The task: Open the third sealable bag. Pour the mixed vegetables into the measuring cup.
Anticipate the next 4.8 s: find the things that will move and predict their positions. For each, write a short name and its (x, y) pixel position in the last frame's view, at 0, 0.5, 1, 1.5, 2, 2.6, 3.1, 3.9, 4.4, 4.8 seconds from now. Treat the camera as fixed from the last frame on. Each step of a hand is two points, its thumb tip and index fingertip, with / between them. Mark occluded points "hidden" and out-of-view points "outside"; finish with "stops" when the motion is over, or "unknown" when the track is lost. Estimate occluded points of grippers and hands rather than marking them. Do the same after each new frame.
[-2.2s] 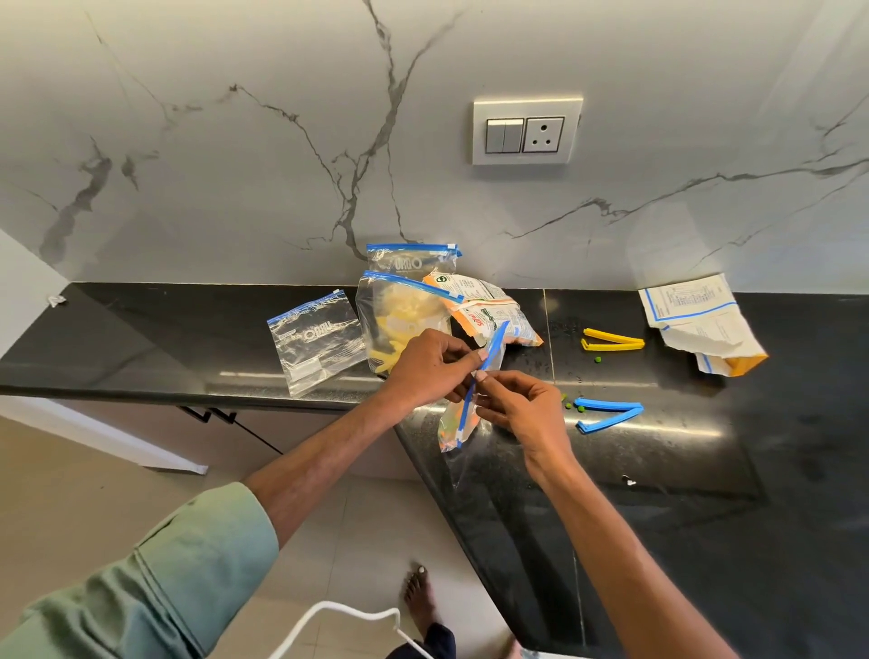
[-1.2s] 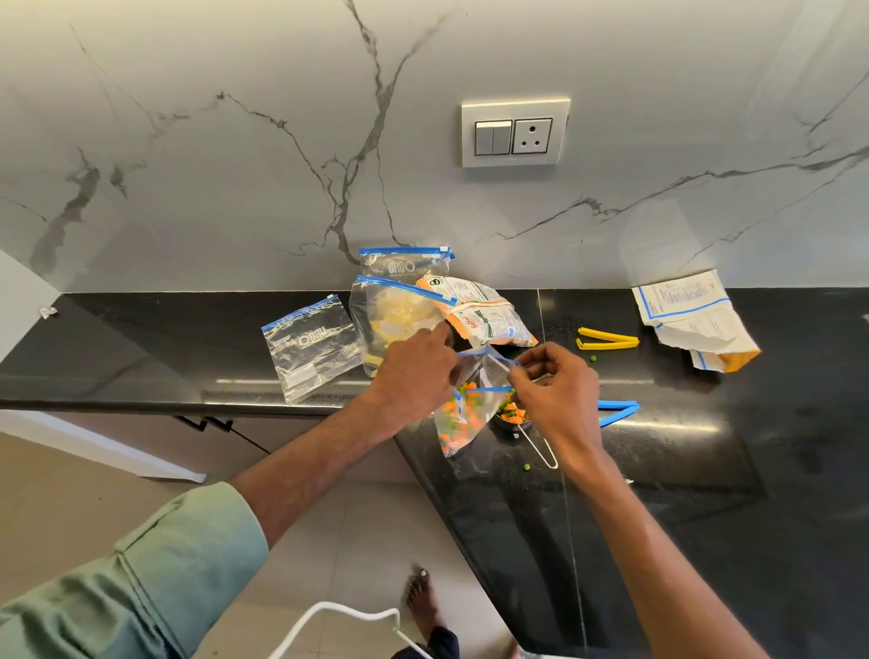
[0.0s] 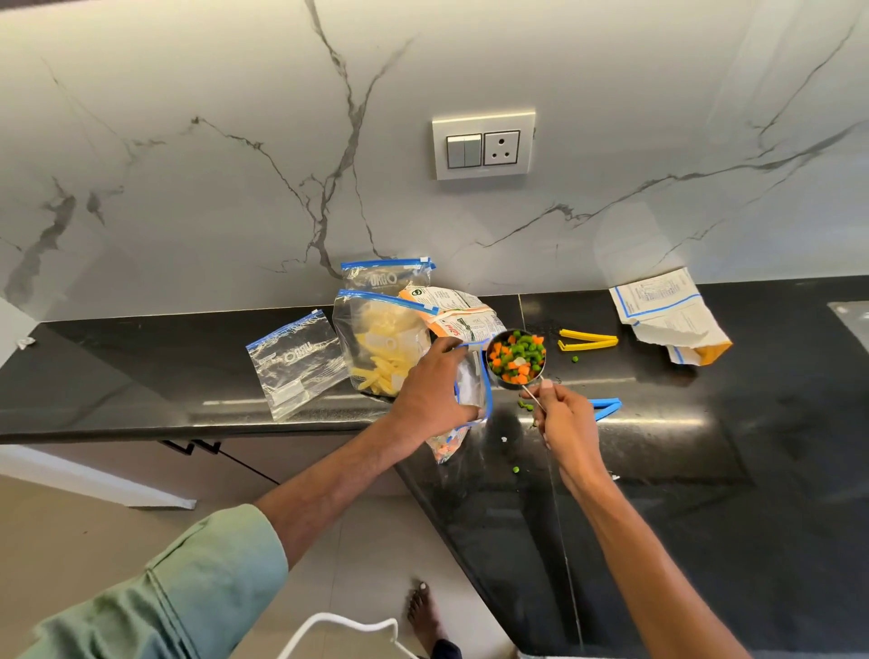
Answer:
clear zip bag with blue seal: (464, 401) (463, 427) (466, 431) (463, 434) (469, 436) (486, 434) (492, 434) (491, 428) (495, 424) (501, 423)
steel measuring cup: (516, 359) (490, 361) (504, 374) (505, 387) (521, 393) (525, 391) (520, 388) (519, 352) (537, 367) (530, 361)
left hand: (483, 414)/(465, 345) (484, 403)/(481, 358) (480, 380)/(485, 364) (472, 369)/(478, 367) (488, 372)/(494, 364) (490, 379)/(493, 359) (499, 384)/(495, 354) (494, 377)/(494, 372) (497, 377)/(491, 346) (518, 380)/(508, 351)
right hand: (547, 380)/(524, 397) (535, 373)/(510, 400) (540, 384)/(519, 410) (523, 395)/(511, 420) (561, 362)/(503, 382) (542, 349)/(504, 370) (521, 337)/(505, 371) (501, 329)/(530, 342) (544, 321)/(521, 353) (518, 338)/(524, 353)

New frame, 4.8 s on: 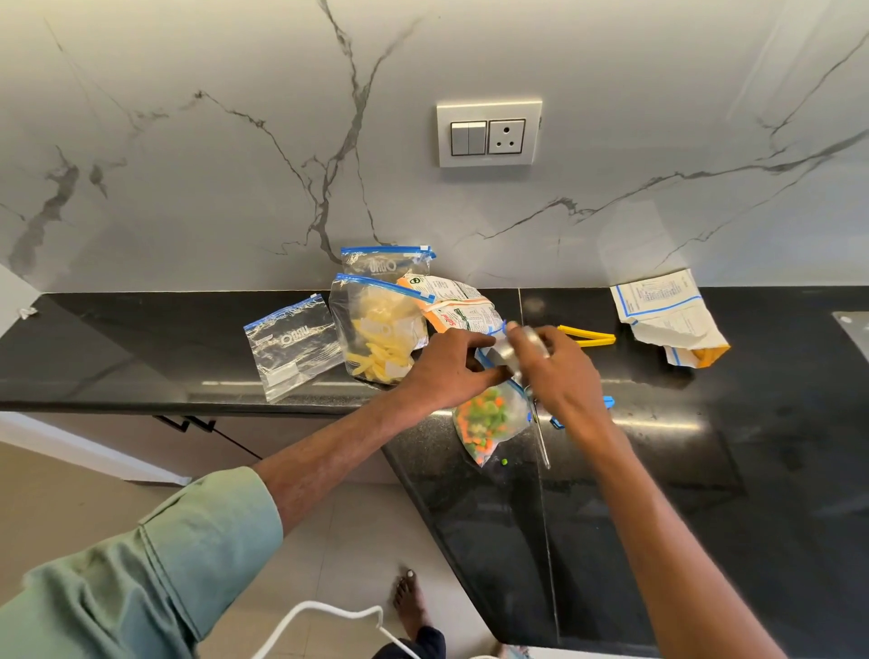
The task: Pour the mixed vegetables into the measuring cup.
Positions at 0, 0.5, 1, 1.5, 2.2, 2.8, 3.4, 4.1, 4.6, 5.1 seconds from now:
clear zip bag with blue seal: (490, 413) (486, 406) (487, 403) (488, 425) (487, 415) (487, 409) (484, 391) (432, 382) (432, 381) (471, 314)
steel measuring cup: (517, 349) (541, 358) (536, 439) (547, 443) stops
orange and white mixed vegetables packet: (456, 304) (456, 304) (456, 304) (456, 304) (456, 304) (456, 304) (456, 304) (456, 304) (443, 292) (546, 305)
left hand: (509, 371)/(501, 342) (486, 378)/(478, 345) (478, 386)/(492, 368) (526, 402)/(532, 394) (520, 377)/(521, 367) (496, 374)/(498, 369) (458, 334)/(461, 332) (408, 351)/(404, 331) (406, 340)/(410, 332) (462, 263)/(469, 260)
right hand: (511, 328)/(518, 345) (569, 322)/(532, 346) (548, 394)/(536, 431) (537, 401)/(550, 408) (524, 385)/(526, 380) (524, 397)/(529, 397) (523, 363)/(532, 363) (450, 327)/(448, 334) (453, 320)/(458, 303) (576, 275)/(567, 294)

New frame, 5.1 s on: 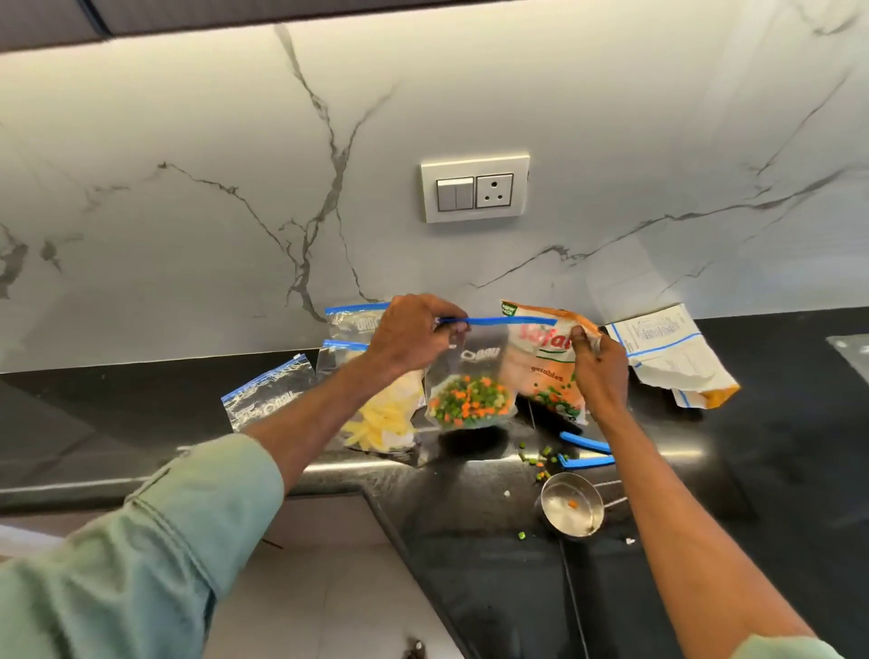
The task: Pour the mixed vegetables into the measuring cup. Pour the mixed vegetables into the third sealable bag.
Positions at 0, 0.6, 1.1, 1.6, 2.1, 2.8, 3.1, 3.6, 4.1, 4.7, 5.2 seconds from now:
clear zip bag with blue seal: (471, 374) (469, 321) (462, 319) stops
orange and white mixed vegetables packet: (550, 360) (577, 356) (580, 351) (571, 376) (582, 372) (588, 370) (590, 374) (583, 391) stops
blue bag clip: (587, 451) (587, 451) (587, 451) (587, 451) (587, 451) (587, 451) (587, 451) (585, 459) (635, 455) (633, 464) (633, 464)
left hand: (460, 326)/(467, 322) (437, 291)/(438, 266) (425, 283)/(431, 275) (535, 462)/(526, 418) (530, 544)/(515, 441) (514, 519)/(504, 458) (518, 481)/(512, 464) (531, 517)/(504, 450) (545, 484)/(537, 466) (508, 482)/(479, 437) (511, 491)/(512, 473)
right hand: (578, 327)/(571, 346) (599, 333)/(650, 314) (618, 319)/(624, 314) (566, 416)/(560, 401) (575, 426)/(570, 404) (594, 417)/(594, 390) (572, 430)/(556, 417) (581, 481)/(565, 457) (564, 483)/(553, 455) (543, 483)/(535, 449) (537, 492)/(528, 457)

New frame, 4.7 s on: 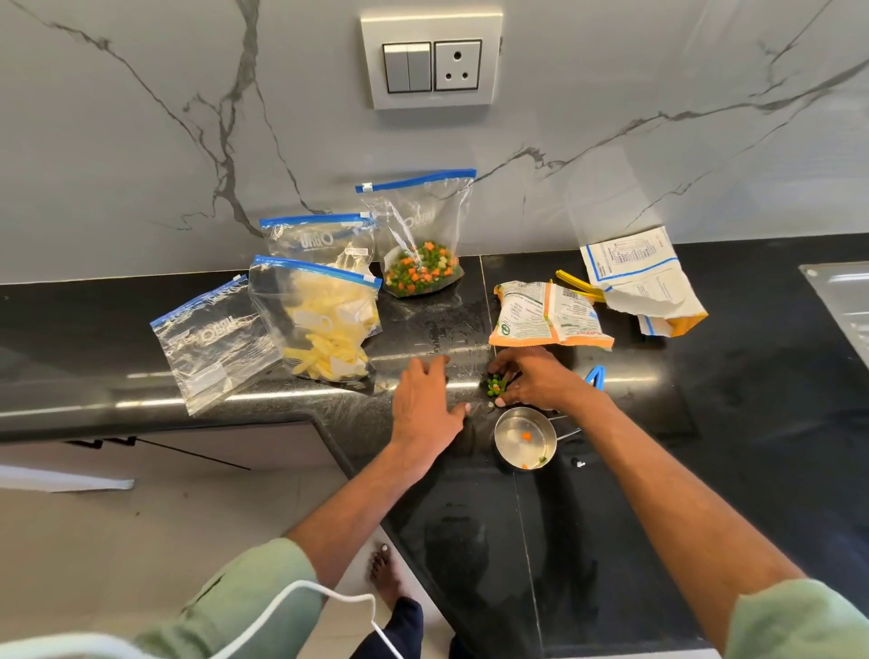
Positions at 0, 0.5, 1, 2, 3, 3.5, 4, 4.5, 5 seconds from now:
small bunch of loose vegetable pieces: (496, 386) (487, 391) (473, 395) (466, 401) (513, 407) (531, 476) stops
left hand: (464, 409)/(436, 364) (467, 418)/(469, 400) (461, 412)/(466, 391) (450, 417)/(458, 408) (522, 412)/(524, 394) (456, 412)/(449, 386) (469, 399)/(466, 384) (462, 420)/(466, 411) (470, 436)/(469, 439)
right hand: (501, 410)/(494, 376) (494, 418)/(487, 384) (480, 412)/(478, 388) (473, 414)/(475, 404) (511, 442)/(490, 415) (548, 457)/(529, 432) (597, 443)/(590, 423) (596, 463)/(593, 445) (547, 449)/(549, 431)

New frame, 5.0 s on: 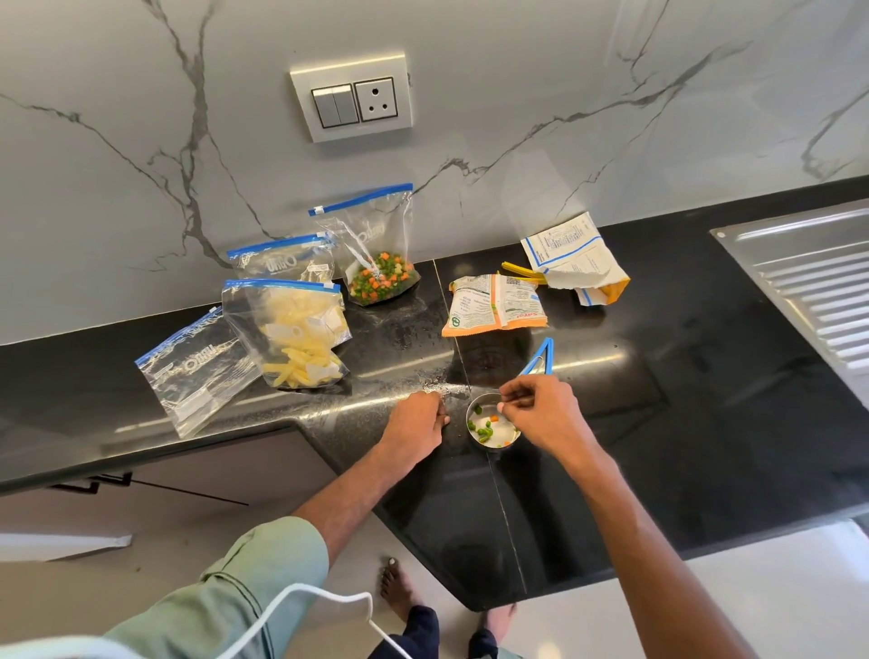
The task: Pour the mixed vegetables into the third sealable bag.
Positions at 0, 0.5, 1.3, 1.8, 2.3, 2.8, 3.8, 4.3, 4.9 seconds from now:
clear zip bag with blue seal: (198, 370) (198, 370) (194, 357) (200, 360) (209, 364) (174, 373) (425, 384) (406, 394) (407, 399)
left hand: (440, 417)/(441, 420) (494, 403)/(489, 385) (224, 377)/(198, 362) (214, 346)/(183, 342) (210, 379)/(157, 390) (143, 387)/(133, 399) (401, 419)/(352, 351) (384, 364)/(393, 348) (374, 384)/(375, 371)
right hand: (504, 411)/(503, 395) (514, 413)/(508, 397) (398, 421)/(393, 413) (384, 412)/(384, 402) (380, 408)/(382, 392) (411, 371)/(414, 357) (454, 340)/(445, 334) (407, 358)/(402, 351) (391, 349)/(393, 324)

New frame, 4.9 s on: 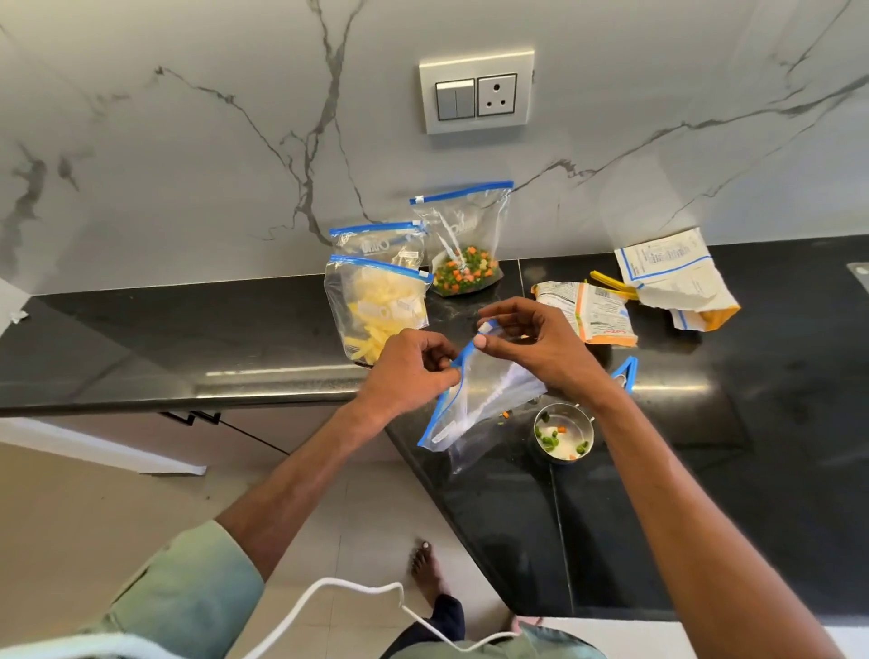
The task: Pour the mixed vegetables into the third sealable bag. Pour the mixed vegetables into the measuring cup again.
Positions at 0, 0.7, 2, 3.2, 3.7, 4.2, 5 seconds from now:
orange and white mixed vegetables packet: (587, 312) (567, 302) (625, 383) (598, 382) (589, 385) (579, 386) (576, 384)
clear zip bag with blue seal: (478, 394) (444, 376) stops
left hand: (454, 375)/(457, 363) (551, 327)/(527, 347) (565, 380)/(572, 371) (538, 406)/(545, 395) (527, 406)/(534, 393) (525, 401)/(527, 391) (525, 398)/(528, 393)
right hand: (479, 344)/(482, 321) (591, 320)/(603, 317) (646, 416)/(658, 384) (627, 409)/(651, 365) (623, 415)/(648, 385) (617, 404)/(640, 385) (615, 402)/(640, 388)

